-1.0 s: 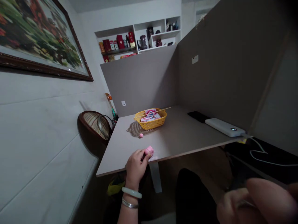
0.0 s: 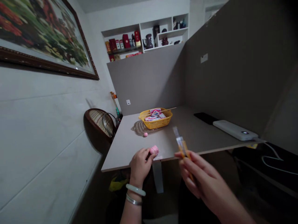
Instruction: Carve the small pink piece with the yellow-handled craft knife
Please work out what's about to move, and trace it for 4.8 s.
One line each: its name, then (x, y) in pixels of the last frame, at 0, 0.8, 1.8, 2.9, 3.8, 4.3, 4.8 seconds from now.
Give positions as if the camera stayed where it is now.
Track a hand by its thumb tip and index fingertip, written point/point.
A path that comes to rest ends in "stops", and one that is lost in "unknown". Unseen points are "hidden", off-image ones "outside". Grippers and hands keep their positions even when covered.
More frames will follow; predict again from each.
yellow-handled craft knife: hidden (161, 157) (162, 158) (158, 155) (171, 165) (165, 160) (165, 162)
left hand: (155, 154)/(153, 154) (154, 154)/(153, 156) (153, 154)/(153, 155) (153, 153)/(153, 154) (151, 155)/(153, 147) (155, 154)/(153, 149) (154, 155)/(153, 150)

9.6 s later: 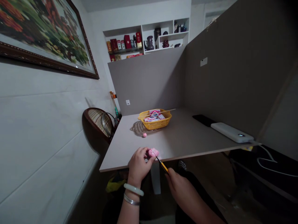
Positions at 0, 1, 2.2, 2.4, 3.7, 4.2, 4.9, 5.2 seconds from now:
yellow-handled craft knife: (164, 166) (161, 161) (162, 164) (162, 165) (163, 166) (164, 166) (162, 164) (160, 161)

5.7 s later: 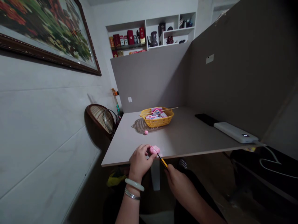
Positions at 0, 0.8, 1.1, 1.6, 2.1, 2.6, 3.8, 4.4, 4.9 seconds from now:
yellow-handled craft knife: (163, 162) (163, 160) (161, 158) (162, 160) (165, 164) (162, 159) (165, 161) (160, 155) (159, 154)
right hand: (167, 170)/(166, 175) (167, 168)/(166, 173) (166, 168)/(166, 173) (166, 168)/(166, 173) (168, 171)/(167, 176) (165, 168)/(165, 173) (167, 168)/(166, 174) (164, 164)/(163, 169) (164, 164)/(163, 169)

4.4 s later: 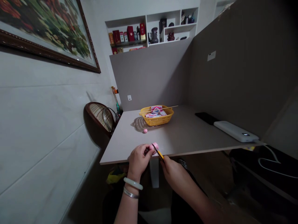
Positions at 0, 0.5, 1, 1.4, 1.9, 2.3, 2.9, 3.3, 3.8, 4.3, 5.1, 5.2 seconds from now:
yellow-handled craft knife: (160, 154) (159, 153) (162, 157) (161, 156) (162, 160) (161, 156) (159, 155) (158, 153) (161, 156) (163, 159) stops
right hand: (164, 163)/(163, 168) (164, 162)/(162, 167) (164, 165)/(163, 171) (164, 164)/(163, 169) (165, 167)/(163, 172) (163, 164)/(161, 168) (164, 165)/(163, 170) (163, 163)/(162, 167) (164, 164)/(163, 168) (165, 165)/(164, 170) (167, 167)/(166, 172) (168, 168)/(167, 174)

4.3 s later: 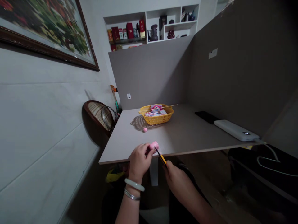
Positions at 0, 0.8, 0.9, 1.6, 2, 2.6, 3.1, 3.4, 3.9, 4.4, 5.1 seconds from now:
yellow-handled craft knife: (162, 158) (163, 159) (163, 160) (160, 153) (160, 154) (159, 152) (158, 152) (162, 156) (160, 153) (159, 152) (164, 158)
right hand: (165, 165)/(164, 170) (166, 166)/(165, 172) (167, 168)/(166, 174) (164, 161)/(163, 164) (164, 162)/(162, 166) (165, 162)/(161, 165) (164, 162)/(161, 164) (165, 164)/(162, 167) (164, 163)/(162, 165) (164, 162)/(161, 165) (166, 166)/(164, 170)

